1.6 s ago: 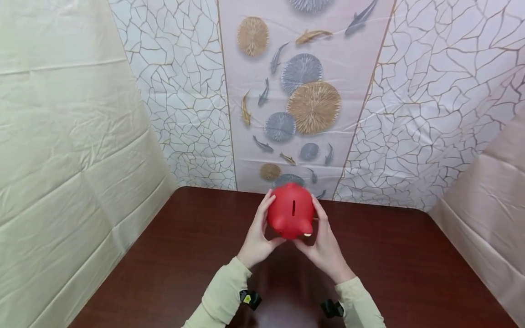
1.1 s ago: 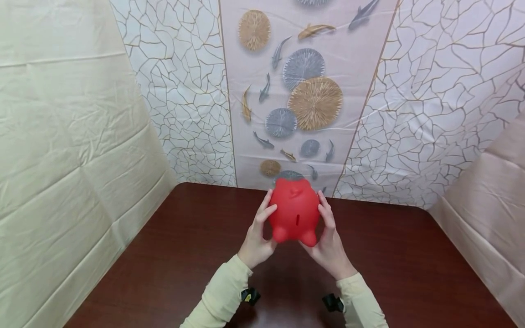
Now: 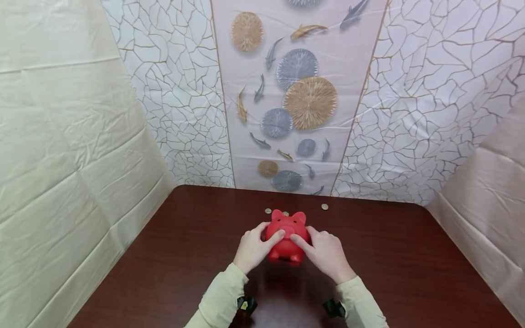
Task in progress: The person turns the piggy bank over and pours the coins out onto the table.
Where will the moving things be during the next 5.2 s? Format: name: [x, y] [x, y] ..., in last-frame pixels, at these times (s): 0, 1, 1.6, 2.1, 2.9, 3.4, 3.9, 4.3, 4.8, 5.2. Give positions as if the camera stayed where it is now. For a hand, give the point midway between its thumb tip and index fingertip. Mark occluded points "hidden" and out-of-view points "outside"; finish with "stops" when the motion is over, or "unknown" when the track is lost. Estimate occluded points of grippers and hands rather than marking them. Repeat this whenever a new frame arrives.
red piggy bank: [286, 237] [288, 221] [289, 217] [288, 218] [284, 234] [283, 243] [288, 229] [286, 226] [285, 210] [285, 212]
left hand: [285, 227] [286, 222] [281, 227] [283, 227] [279, 226] [280, 228] [283, 225] [284, 226] [280, 219] [276, 219]
right hand: [302, 236] [303, 225] [308, 223] [306, 225] [302, 235] [302, 239] [302, 227] [300, 230] [300, 219] [303, 220]

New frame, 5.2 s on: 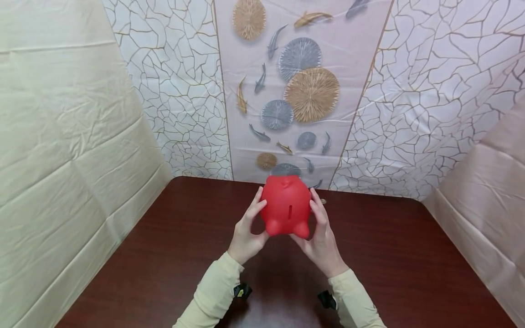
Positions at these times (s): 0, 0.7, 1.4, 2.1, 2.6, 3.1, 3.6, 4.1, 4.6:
red piggy bank: [285, 206] [286, 211] [285, 233] [287, 221] [286, 210] [283, 200] [288, 207] [283, 210] [282, 223]

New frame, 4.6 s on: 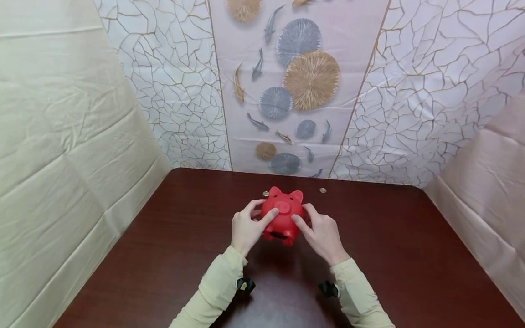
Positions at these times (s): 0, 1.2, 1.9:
red piggy bank: [282, 215] [286, 198] [288, 202]

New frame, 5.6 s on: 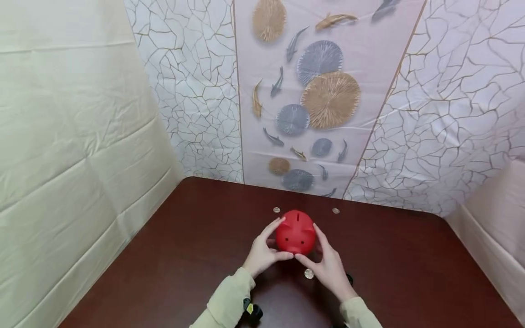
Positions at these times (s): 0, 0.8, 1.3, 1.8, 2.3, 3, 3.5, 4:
red piggy bank: [295, 233] [301, 217] [305, 219] [304, 217] [299, 236] [302, 243] [301, 217] [301, 215]
right hand: [311, 232] [316, 229] [322, 233] [320, 229] [316, 232] [320, 231] [318, 225] [317, 227]

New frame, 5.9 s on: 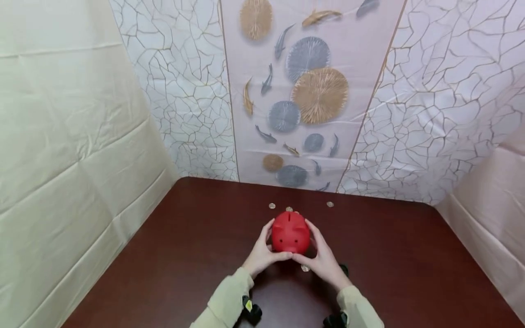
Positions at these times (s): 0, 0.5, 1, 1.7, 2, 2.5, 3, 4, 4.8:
red piggy bank: [290, 234] [294, 216] [289, 224] [290, 217] [292, 219] [299, 213] [300, 216] [296, 230] [297, 216]
right hand: [303, 232] [308, 223] [303, 226] [304, 225] [307, 225] [311, 223] [312, 221] [308, 225] [312, 225]

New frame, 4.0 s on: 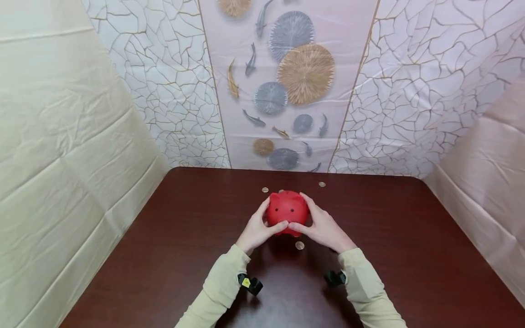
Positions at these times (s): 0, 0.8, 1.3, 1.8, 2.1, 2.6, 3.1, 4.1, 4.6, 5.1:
red piggy bank: [287, 213] [287, 199] [284, 203] [285, 216] [288, 222] [286, 217] [284, 208] [284, 205] [284, 214] [286, 215]

